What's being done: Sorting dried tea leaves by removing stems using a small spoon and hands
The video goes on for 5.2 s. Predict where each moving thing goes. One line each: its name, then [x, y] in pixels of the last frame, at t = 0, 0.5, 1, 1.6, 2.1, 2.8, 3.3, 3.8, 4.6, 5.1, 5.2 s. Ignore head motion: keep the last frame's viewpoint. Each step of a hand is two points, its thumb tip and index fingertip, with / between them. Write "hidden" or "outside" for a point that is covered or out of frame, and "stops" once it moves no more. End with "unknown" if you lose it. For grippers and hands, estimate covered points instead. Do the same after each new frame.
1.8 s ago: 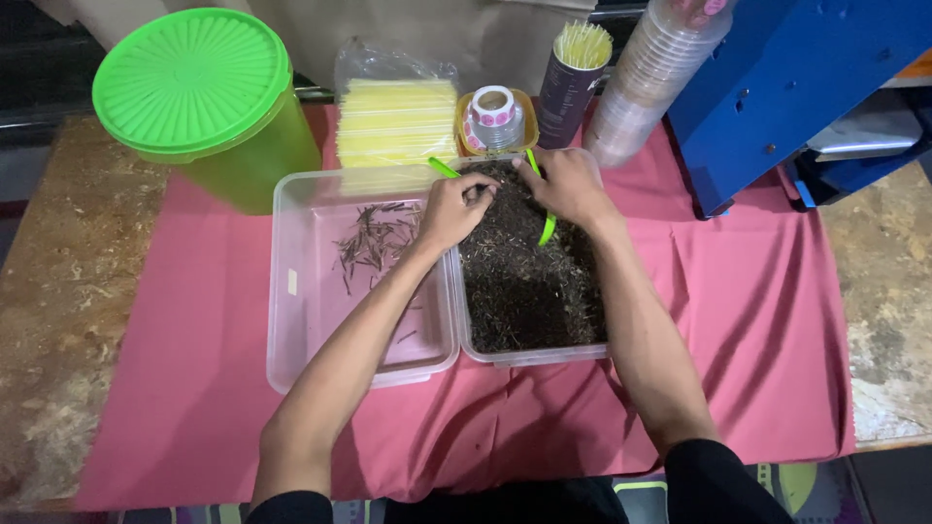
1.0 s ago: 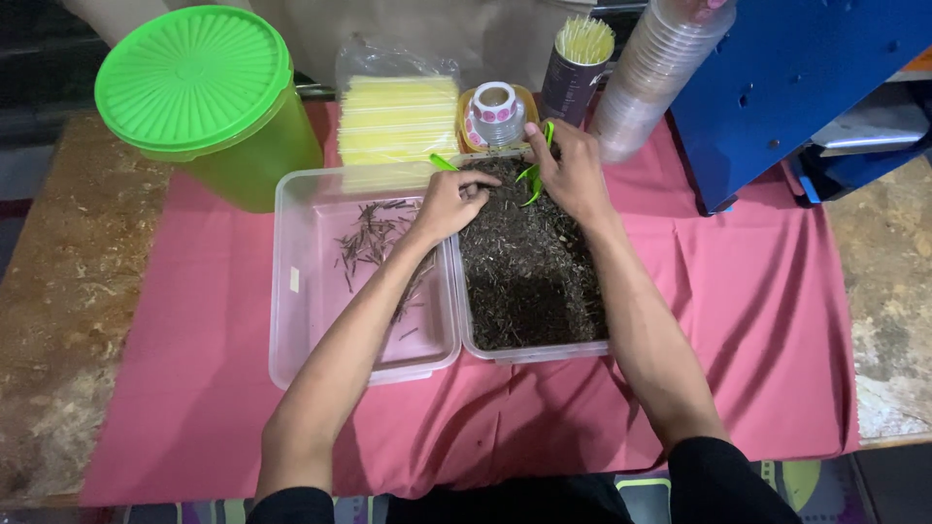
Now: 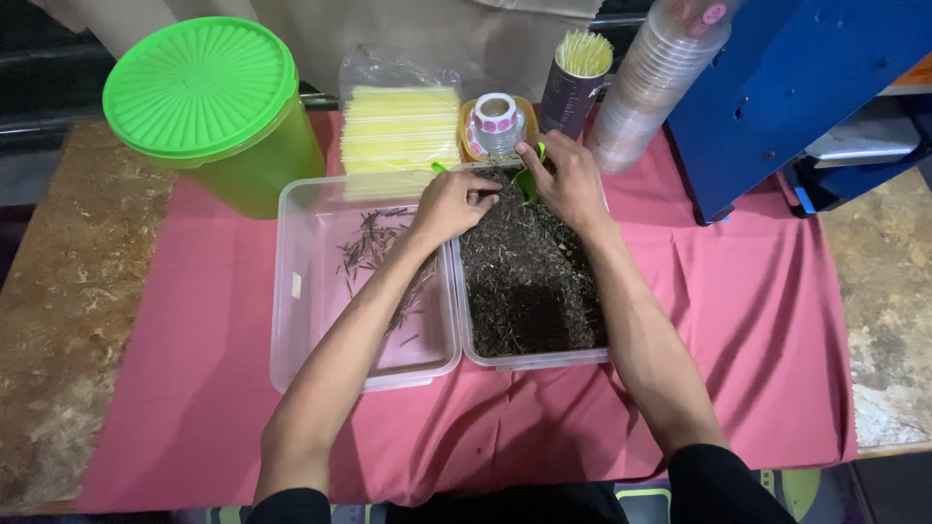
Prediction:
small green plastic spoon: [529, 178] [527, 177] [529, 179] [542, 186] [537, 194] [529, 187] [527, 186] [532, 183] [528, 190] stops
left hand: [493, 201]/[502, 190] [498, 210]/[504, 200] [500, 198]/[503, 193] [497, 207]/[502, 203] [502, 214]/[505, 207] [514, 210]/[520, 194] [510, 205]/[511, 199] [503, 192]/[510, 180] [493, 219]/[499, 206] stops
right hand: [517, 148]/[532, 160] [521, 149]/[526, 153] [524, 141]/[532, 156] [526, 147]/[538, 159] [526, 143]/[540, 169] [526, 144]/[537, 167] [528, 146]/[536, 166] [534, 133]/[540, 157] [526, 142]/[536, 165] stops

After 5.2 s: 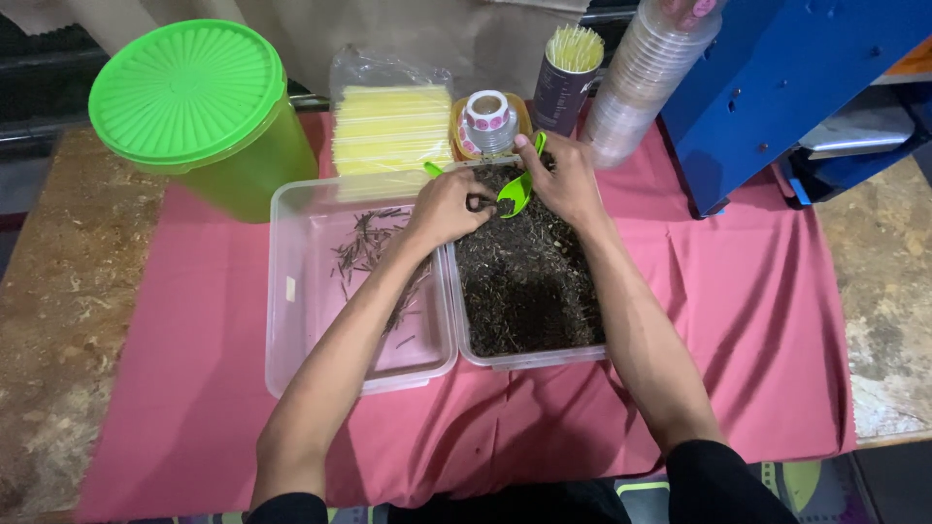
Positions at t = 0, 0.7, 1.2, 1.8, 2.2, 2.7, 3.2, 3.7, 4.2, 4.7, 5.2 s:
small green plastic spoon: [520, 188] [520, 188] [522, 187] [522, 187] [523, 187] [524, 168] [518, 182] [522, 179] [528, 173] stops
left hand: [492, 213]/[495, 200] [486, 201]/[490, 194] [492, 213]/[497, 203] [494, 216]/[495, 206] [490, 204]/[494, 198] [490, 197]/[495, 193] [491, 190]/[496, 181] [492, 197]/[496, 190] stops
right hand: [518, 140]/[528, 164] [518, 140]/[530, 164] [519, 138]/[530, 162] [519, 138]/[531, 162] [520, 139]/[530, 162] [514, 148]/[517, 152] [516, 136]/[517, 158] [526, 128]/[528, 153] [545, 115]/[537, 145] stops

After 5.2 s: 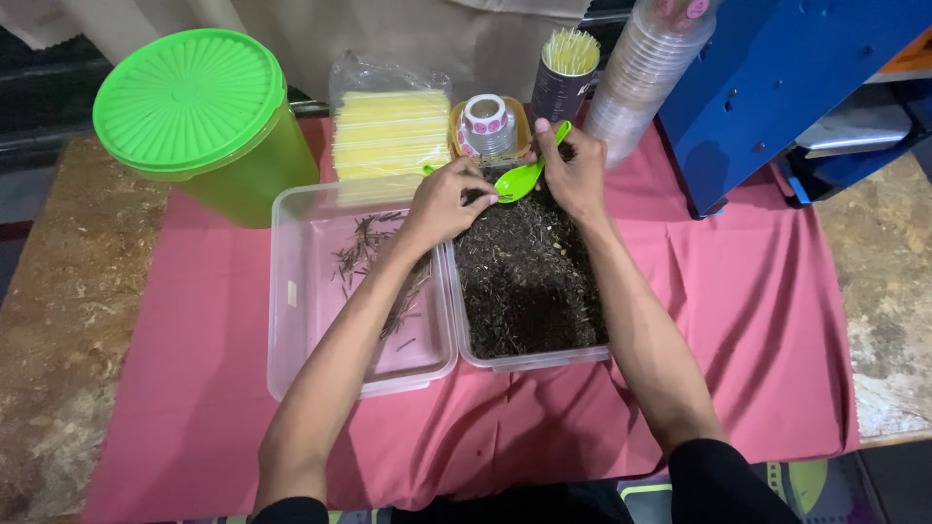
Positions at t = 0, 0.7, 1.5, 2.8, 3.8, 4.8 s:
small green plastic spoon: [526, 176] [508, 189] [464, 213] [530, 177] [523, 180] [520, 188]
left hand: [489, 202]/[492, 195] [471, 215]/[476, 208] [408, 250]/[404, 244] [467, 195]/[471, 192] [475, 220]/[478, 214] [466, 243]/[469, 248]
right hand: [541, 121]/[534, 150] [513, 139]/[513, 166] [461, 181]/[474, 203] [524, 136]/[532, 154] [520, 139]/[527, 154] [515, 149]/[517, 157]

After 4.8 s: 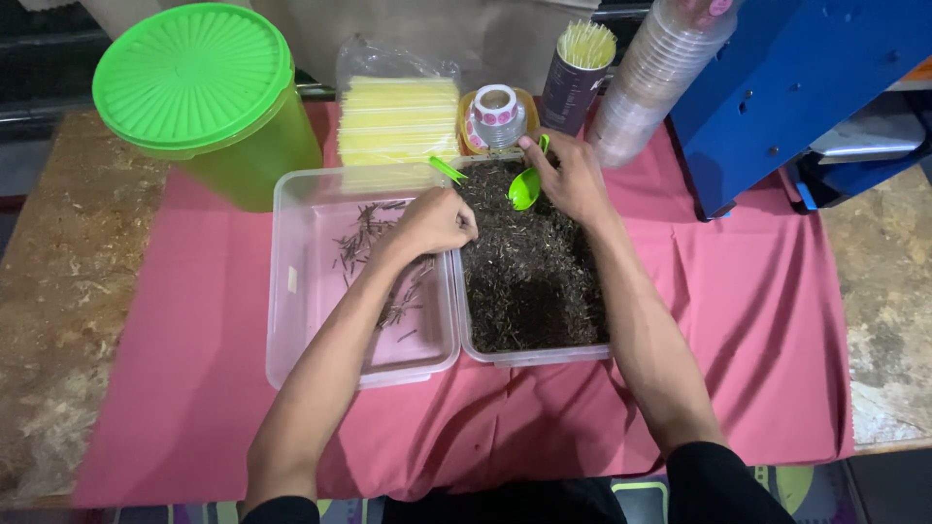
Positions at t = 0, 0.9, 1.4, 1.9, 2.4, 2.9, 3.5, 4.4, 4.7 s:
small green plastic spoon: [529, 183] [531, 171] [524, 157] [525, 156] [535, 170] [528, 180] stops
left hand: [470, 237]/[473, 242] [481, 206]/[492, 206] [493, 196]/[497, 191] [484, 195]/[490, 188] [487, 208]/[493, 201] [489, 201]/[495, 194] [474, 196]/[476, 189] [398, 226]/[402, 221] [394, 231]/[398, 229]
right hand: [525, 144]/[526, 151] [544, 126]/[537, 151] [537, 130]/[530, 140] [527, 141]/[525, 143] [540, 125]/[541, 148] [535, 129]/[537, 155] stops

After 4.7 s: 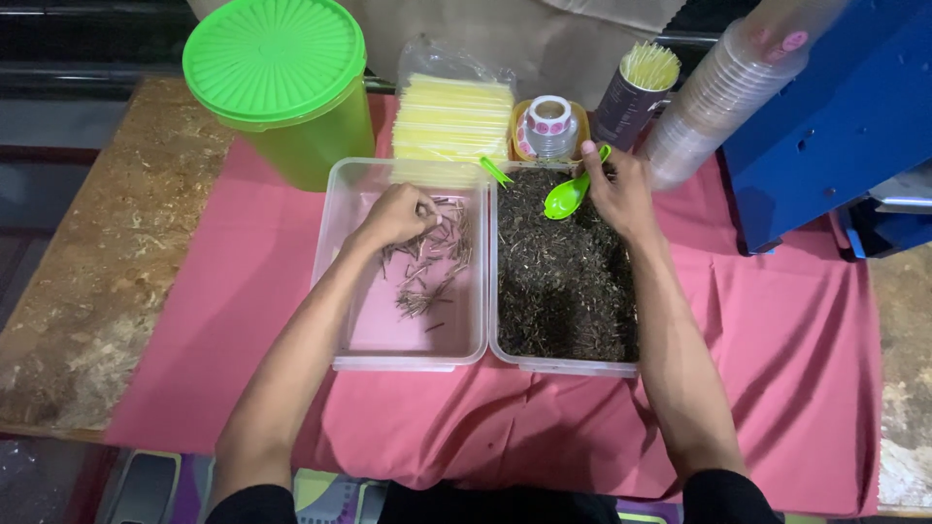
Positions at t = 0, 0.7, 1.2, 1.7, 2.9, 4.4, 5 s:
small green plastic spoon: [571, 194] [571, 194] [586, 187] [597, 179] [593, 218] [566, 205] [548, 207]
left hand: [436, 224]/[440, 223] [447, 222]/[448, 218] [507, 207]/[506, 199] [497, 208]/[491, 209] [509, 209]/[508, 202] [504, 205]/[500, 202] [503, 204]/[503, 199]
right hand: [585, 144]/[577, 172] [585, 144]/[580, 172] [593, 135]/[588, 163] [610, 135]/[608, 156] [566, 168]/[595, 195] [563, 178]/[559, 167] [550, 179]/[548, 165]

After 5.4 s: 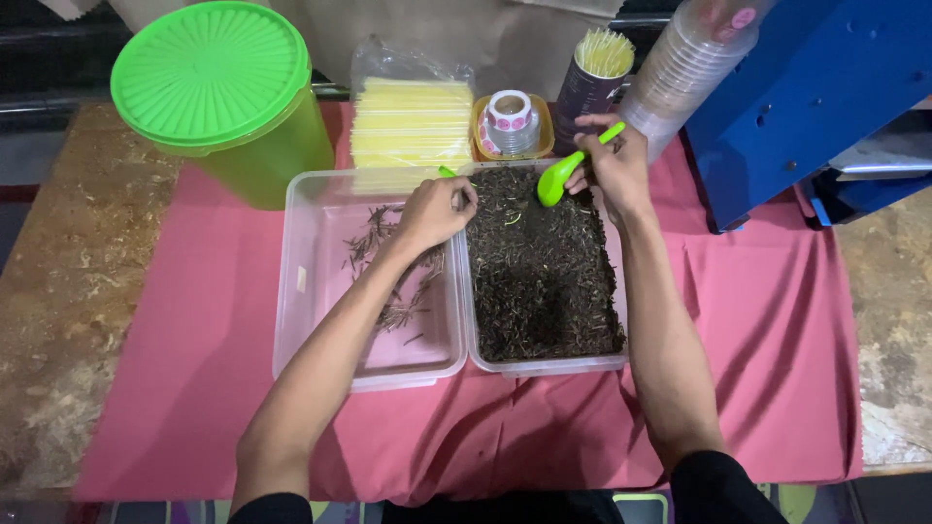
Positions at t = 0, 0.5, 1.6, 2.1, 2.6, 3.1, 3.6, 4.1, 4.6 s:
small green plastic spoon: [564, 172] [572, 171] [534, 190] [533, 187] [531, 173] [531, 172] [549, 184] [539, 265] [516, 249]
left hand: [476, 211]/[478, 207] [484, 213]/[490, 202] [497, 213]/[501, 206] [498, 210]/[503, 204] [496, 200]/[503, 187] [497, 201]/[506, 184] [484, 200]/[489, 195] [474, 224]/[472, 220] [478, 254]/[480, 250]
right hand: [578, 137]/[577, 121] [588, 142]/[586, 116] [548, 164]/[536, 140] [547, 163]/[535, 141] [550, 163]/[535, 136] [552, 165]/[534, 136] [559, 166]/[551, 170] [527, 243]/[545, 258] [520, 223]/[518, 244]

